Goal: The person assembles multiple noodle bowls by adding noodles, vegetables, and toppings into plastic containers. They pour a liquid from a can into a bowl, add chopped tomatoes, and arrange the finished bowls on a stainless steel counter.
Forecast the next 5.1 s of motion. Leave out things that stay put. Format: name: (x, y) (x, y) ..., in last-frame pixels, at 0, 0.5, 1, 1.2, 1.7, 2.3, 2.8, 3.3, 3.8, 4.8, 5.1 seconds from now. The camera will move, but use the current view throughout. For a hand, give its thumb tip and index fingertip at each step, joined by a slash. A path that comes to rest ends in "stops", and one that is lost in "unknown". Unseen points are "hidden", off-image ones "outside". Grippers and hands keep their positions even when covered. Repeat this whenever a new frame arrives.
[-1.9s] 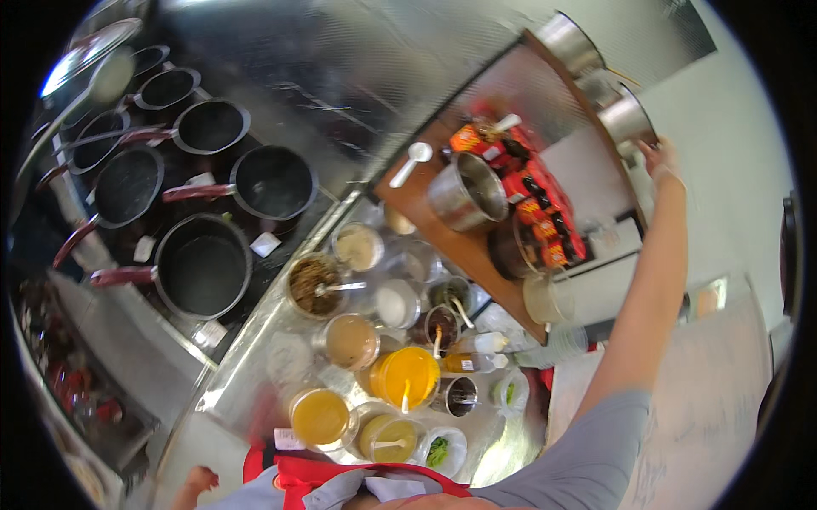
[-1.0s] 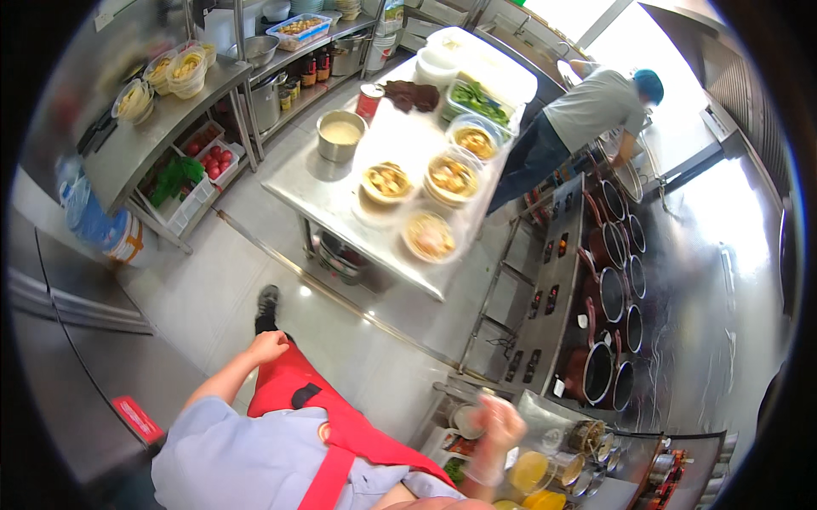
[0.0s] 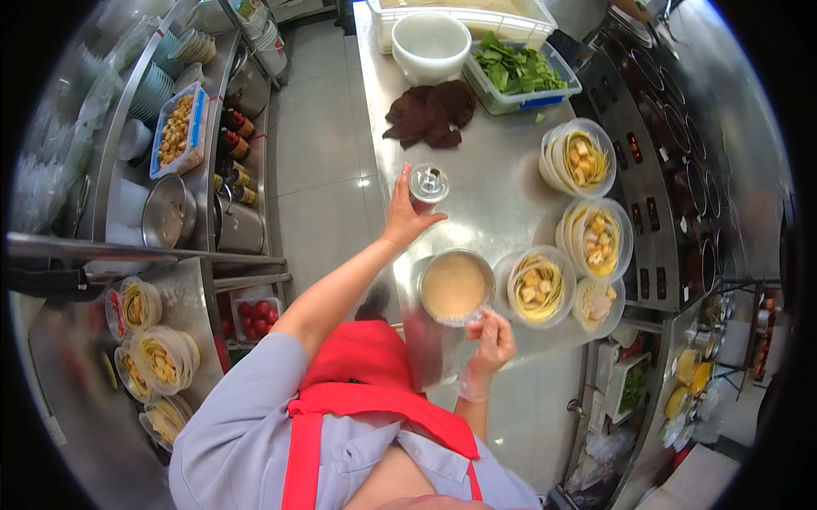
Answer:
red drink can: (428, 187) (370, 181) (287, 24) outside outside hidden hidden hidden hidden hidden hidden
small steel pot of creamy liquid: (456, 287) (456, 287) (456, 287) (456, 287) (456, 287) (456, 287) (456, 287) (456, 287) (456, 294) (678, 361) (697, 333)
left hand: (443, 216)/(406, 164) (375, 212)/(376, 162) (268, 52)/(263, 40) (222, 53)/(222, 55) (253, 18)/(252, 22) (300, 41)/(303, 47) (277, 64)/(281, 74) (381, 199)/(394, 207) (447, 262)/(435, 260) (669, 349)/(667, 352) (691, 326)/(688, 327)
right hand: (492, 318)/(483, 313) (365, 233)/(414, 199) (275, 44)/(301, 26) outside outside (293, 25)/(293, 27) (242, 117)/(244, 115) (361, 300)/(360, 300) (456, 323)/(449, 328) (629, 423)/(623, 421) (612, 421)/(607, 421)

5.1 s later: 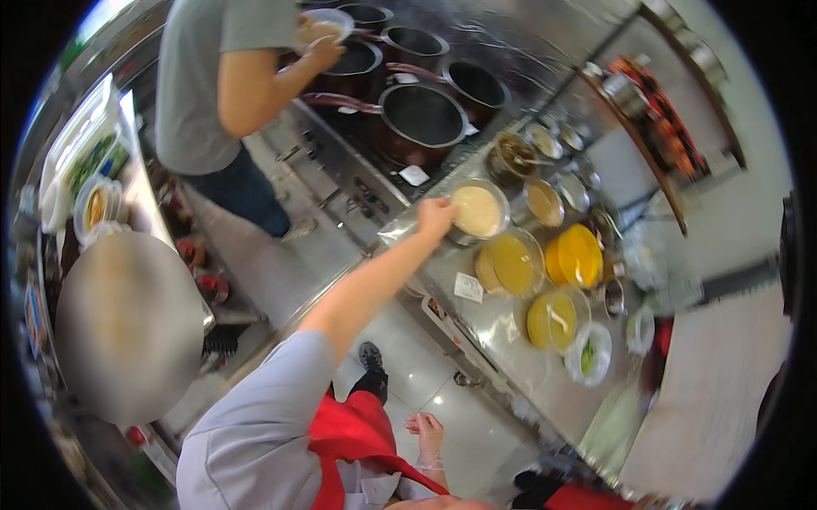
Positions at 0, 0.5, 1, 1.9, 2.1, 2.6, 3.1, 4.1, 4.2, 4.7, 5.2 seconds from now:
plastic tub of chopped tomatoes: hidden hidden hidden hidden hidden hidden (105, 390) (78, 442) hidden hidden hidden
left hand: (456, 210)/(453, 215) (307, 322)/(312, 332) unknown
right hand: (421, 413)/(415, 415) (316, 371)/(325, 381) (110, 480)/(114, 481) unknown

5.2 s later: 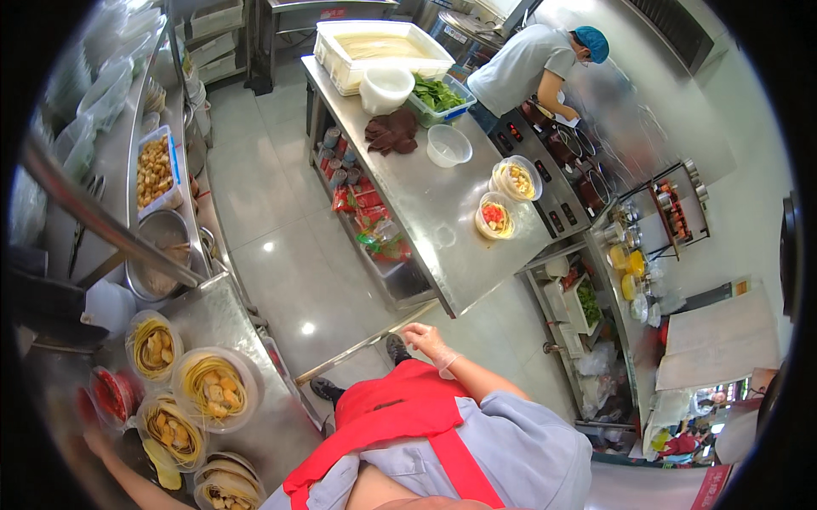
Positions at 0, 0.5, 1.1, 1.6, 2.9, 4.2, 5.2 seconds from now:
stack of plastic bowls with yellow noodles and tofu: (214, 389) (214, 389) (214, 389) (214, 389) (214, 389) (378, 322) (473, 284)
stack of plastic bowls with mixed noodles and tofu: (230, 484) (230, 484) (230, 484) (230, 484) (230, 484) (286, 395) (441, 187)
left hand: (90, 408)/(93, 415) (318, 328)/(312, 331) (364, 204)/(366, 181) (422, 160)/(427, 158) (299, 442)/(302, 439) (281, 416)/(274, 404) (407, 177)/(408, 184)
right hand: (406, 335)/(401, 332) (433, 201)/(422, 207) (407, 226)/(399, 229) (415, 219)/(408, 221) (273, 330)/(269, 330) (396, 327)/(390, 321) (468, 308)/(474, 308)

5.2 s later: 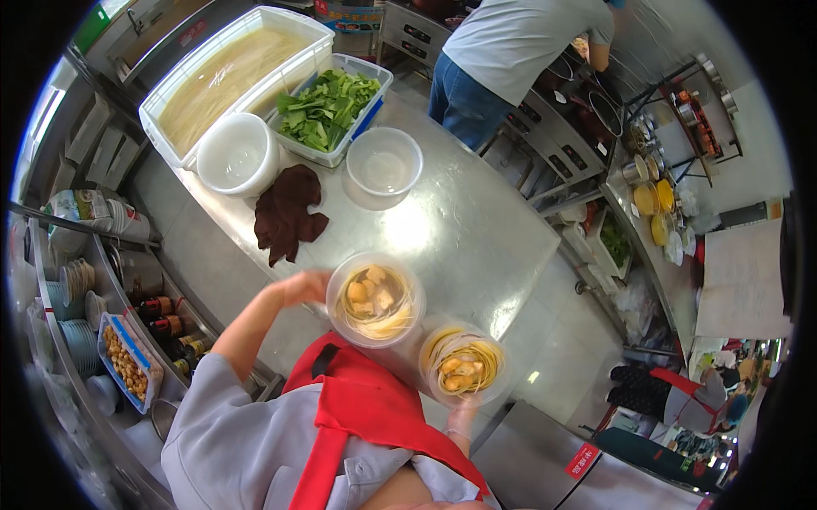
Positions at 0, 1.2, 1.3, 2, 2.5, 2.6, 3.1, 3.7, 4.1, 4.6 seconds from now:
stack of plastic bowls with yellow noodles and tofu: (462, 365) hidden hidden (463, 349) (468, 341) (468, 340) (463, 330) (461, 347) stops
left hand: (332, 277)/(342, 268) (345, 298)/(342, 290) (343, 299)/(342, 291) (327, 305)/(338, 304) (344, 372)/(348, 366) (351, 382)/(352, 375) (370, 390)/(369, 383) (333, 366)/(337, 360) (226, 408)/(230, 405) (250, 469)/(248, 468)

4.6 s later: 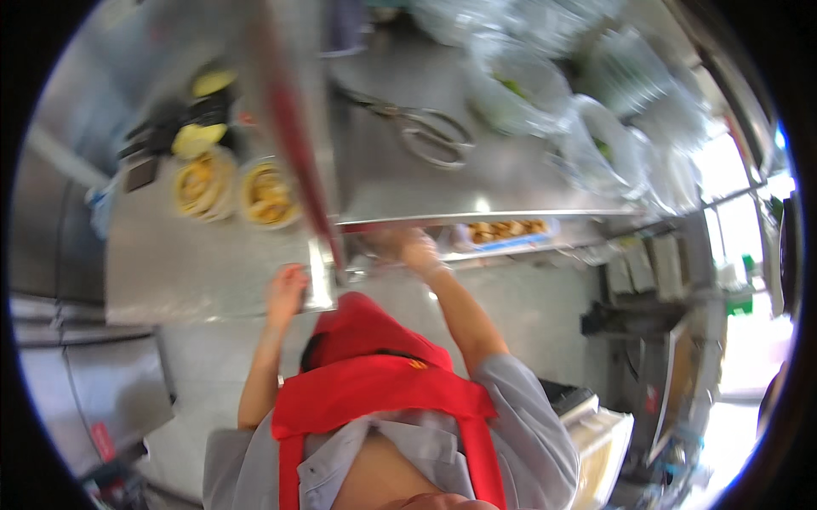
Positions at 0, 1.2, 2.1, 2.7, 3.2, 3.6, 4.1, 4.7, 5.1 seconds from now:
single plastic bowl of yellow noodles: hidden (563, 253) (578, 273) (543, 294) (438, 346) (407, 306) (402, 298) (399, 300) (394, 293)
pair of wooden chopsticks: (397, 237) (397, 237) (397, 237) (397, 237) (397, 237) (417, 200) (403, 191) (421, 184) (397, 199)
left hand: (301, 277)/(304, 270) (544, 243)/(547, 240) (558, 273)/(560, 271) (542, 310)/(525, 302) (459, 366)/(426, 362) (423, 337)/(388, 326) (424, 324)/(386, 322) (421, 323)/(382, 323) (416, 318)/(377, 318)
right hand: (408, 245)/(405, 237) (570, 233)/(567, 234) (577, 247)/(576, 248) (553, 196)/(549, 189) (460, 222)/(449, 219) (407, 196)/(404, 195) (406, 170)/(403, 177) (419, 172)/(418, 176) (390, 183)/(390, 191)

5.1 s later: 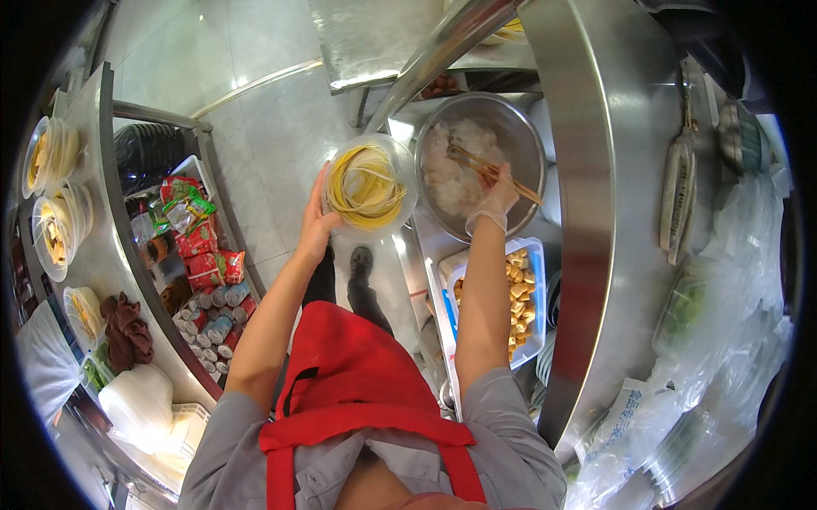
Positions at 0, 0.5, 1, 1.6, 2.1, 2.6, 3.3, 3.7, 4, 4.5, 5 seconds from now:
single plastic bowl of yellow noodles: (369, 184) (365, 178) (361, 196) (368, 238) (368, 270) (330, 267) (304, 266) (187, 250) (49, 296) (60, 270) hidden
pair of wooden chopsticks: (494, 173) (490, 171) (491, 192) (456, 199) (456, 199) (456, 199) (456, 199) hidden hidden hidden hidden
handful of fried tofu cubes: hidden hidden hidden (514, 287) (361, 272) (306, 284) (297, 267) (186, 253) (52, 300) (60, 272) hidden
left hand: (337, 221)/(329, 167) (332, 216)/(326, 159) (332, 226)/(325, 175) (336, 264)/(335, 217) (334, 309)/(326, 250) (305, 322)/(277, 261) (272, 321)/(259, 252) (178, 300)/(159, 246) (65, 328)/(58, 314) (61, 291)/(66, 284) (61, 302)/(61, 294)
right hand: (509, 164)/(499, 165) (506, 168)/(497, 168) (500, 207)/(496, 198) (512, 290)/(520, 278) (394, 275)/(388, 269) (321, 313)/(328, 287) (500, 297)/(522, 283) (225, 234)/(222, 211) (199, 175)/(195, 171) (245, 182)/(249, 185) (502, 264)/(510, 256)

